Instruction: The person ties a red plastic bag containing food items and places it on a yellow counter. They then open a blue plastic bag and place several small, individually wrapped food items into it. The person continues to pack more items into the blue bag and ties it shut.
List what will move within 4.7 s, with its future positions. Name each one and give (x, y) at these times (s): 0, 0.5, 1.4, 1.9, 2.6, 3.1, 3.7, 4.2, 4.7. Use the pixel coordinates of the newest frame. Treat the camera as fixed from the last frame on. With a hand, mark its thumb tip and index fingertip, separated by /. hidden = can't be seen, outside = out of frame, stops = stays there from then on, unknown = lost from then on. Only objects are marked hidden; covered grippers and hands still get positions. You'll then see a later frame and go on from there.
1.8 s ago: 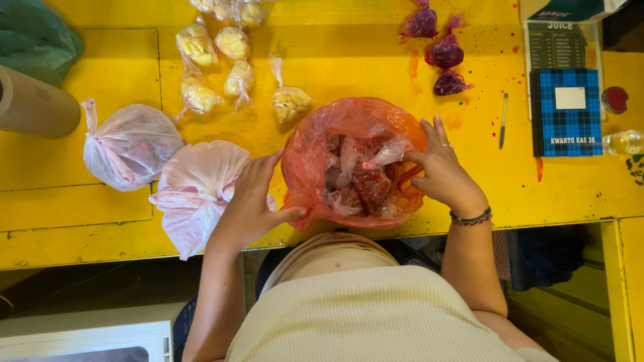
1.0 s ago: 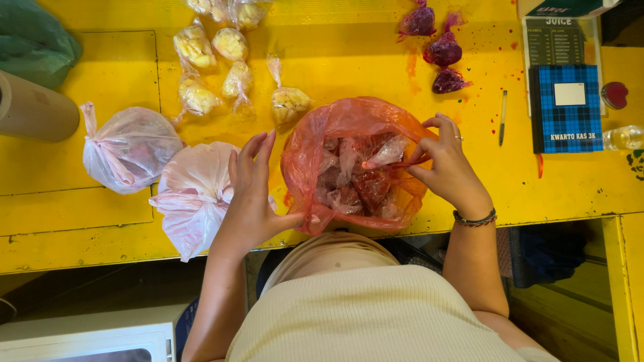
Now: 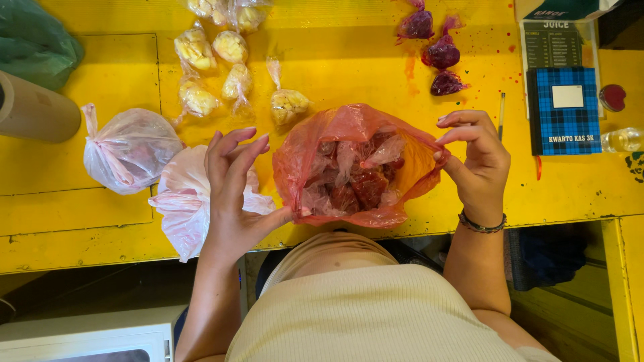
left hand: (301, 207)/(265, 142) (329, 215)/(326, 147) (382, 194)/(385, 130) (364, 161)/(361, 117) (344, 191)/(339, 175) (351, 184)/(343, 168) (367, 197)/(353, 140) (342, 186)/(355, 145) (340, 185)/(354, 147)
right hand: (430, 151)/(442, 142) (393, 161)/(409, 153) (350, 187)/(346, 175) (369, 175)/(356, 175) (355, 172)/(352, 178) (361, 161)/(355, 165) (367, 158)/(360, 163) (368, 180)/(365, 180) (366, 194)/(362, 188)

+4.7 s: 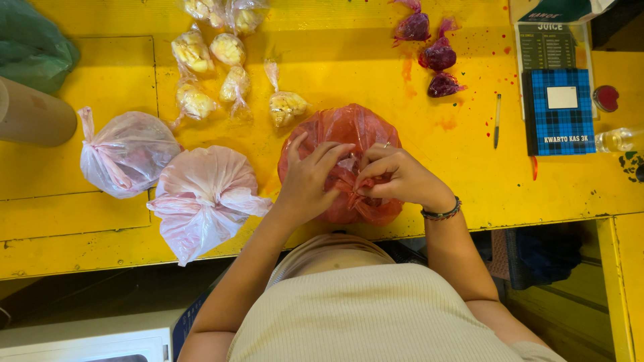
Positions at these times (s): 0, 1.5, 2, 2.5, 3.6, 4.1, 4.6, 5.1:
left hand: (338, 185)/(351, 147) (346, 166)/(335, 148) (336, 166)/(332, 158) (334, 165)/(327, 158) (311, 153)/(306, 147) (308, 150)/(304, 145) (317, 156)/(312, 150) (332, 160)/(328, 157)
right hand: (364, 194)/(360, 187) (354, 160)/(368, 155) (351, 166)/(367, 158) (353, 172)/(367, 167) (368, 181)/(382, 175) (372, 183)/(382, 179) (376, 182)/(392, 179) (375, 185)/(381, 193)

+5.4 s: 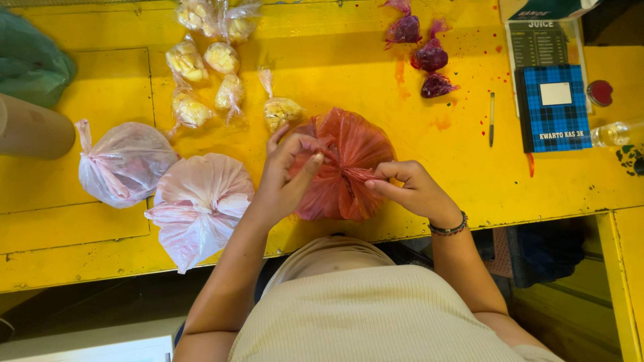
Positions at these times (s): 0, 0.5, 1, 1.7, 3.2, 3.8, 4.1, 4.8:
left hand: (320, 158)/(320, 154) (307, 140)/(305, 141) (303, 134)/(303, 135) (299, 132)/(300, 132) (288, 137)/(289, 137) (332, 157)/(328, 154) (352, 177)/(343, 159) (349, 183)/(349, 172)
right hand: (370, 184)/(374, 191) (368, 191)/(381, 195) (367, 196)/(389, 198) (369, 207)/(387, 208) (373, 201)/(389, 206) (368, 168)/(369, 175) (357, 169)/(356, 171) (347, 181)/(338, 169)

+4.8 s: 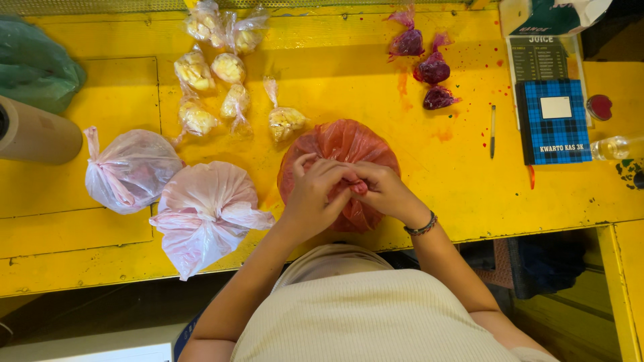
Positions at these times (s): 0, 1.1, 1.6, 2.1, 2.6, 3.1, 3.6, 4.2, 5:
red plastic bag of food: (339, 174) (353, 174) (416, 175) (458, 174) (456, 181) (455, 177) stops
left hand: (351, 189)/(352, 178) (332, 195)/(303, 156) (380, 217)/(358, 179) (411, 226)/(399, 191) (413, 231)/(406, 205) (400, 229)/(394, 204) (363, 210)/(365, 184) (281, 210)/(262, 176) (341, 245)/(301, 217)
right hand: (349, 188)/(341, 175) (395, 151)/(389, 154) (468, 150)/(463, 152) (514, 154)/(510, 153) (497, 169)/(495, 169) (477, 164)/(484, 151) (400, 151)/(397, 143) (279, 194)/(269, 174) (335, 244)/(305, 204)

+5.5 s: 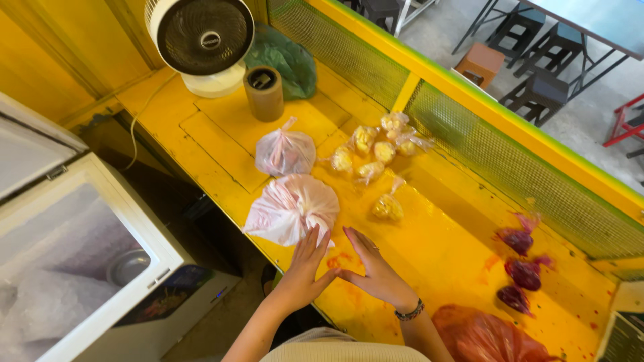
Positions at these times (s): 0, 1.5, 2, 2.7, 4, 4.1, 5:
green plastic bag: (284, 62) (307, 71) (325, 113) (345, 123) (419, 289) (415, 282) (428, 264)
blue plastic bag: hidden (275, 27) (301, 61) (332, 52) (351, 242) (346, 241) (360, 237)
left hand: (337, 273)/(328, 230) (280, 171)/(281, 152) (261, 144)/(263, 125) (271, 158)/(274, 136) (302, 231)/(302, 228) (301, 229)/(302, 227) (335, 204)/(323, 186)
right hand: (338, 273)/(348, 227) (287, 88)/(286, 50) (313, 98)/(316, 90) (351, 103)/(355, 92) (407, 278)/(410, 247) (403, 279)/(417, 238) (399, 279)/(429, 242)

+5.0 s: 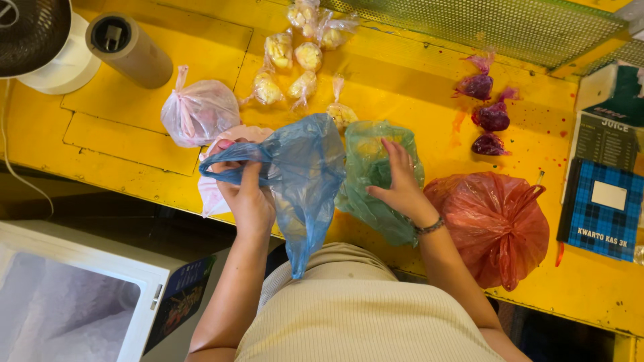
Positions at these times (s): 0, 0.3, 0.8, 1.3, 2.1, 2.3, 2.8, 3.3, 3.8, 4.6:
green plastic bag: (379, 179) (391, 163) stops
blue plastic bag: (302, 179) (317, 170) (320, 170) (315, 163) (321, 156) (341, 159) (355, 171) (344, 178) (323, 166) (346, 169)
left hand: (258, 157)/(231, 144) (284, 152)/(257, 144) (287, 167)/(260, 161) (293, 176)/(266, 176) (279, 172)/(266, 160) (314, 182)/(294, 155) (312, 171)/(321, 167) (295, 161)/(304, 158) (269, 139)/(281, 136) (287, 151)/(301, 135)
right hand: (367, 190)/(382, 139) (335, 217)/(358, 163) (325, 207)/(356, 165) (321, 214)/(360, 155) (386, 163)/(380, 156) (405, 159)/(402, 146) (408, 171)/(400, 156) (398, 177)/(390, 168) (356, 201)/(363, 180) (400, 169)/(394, 169)

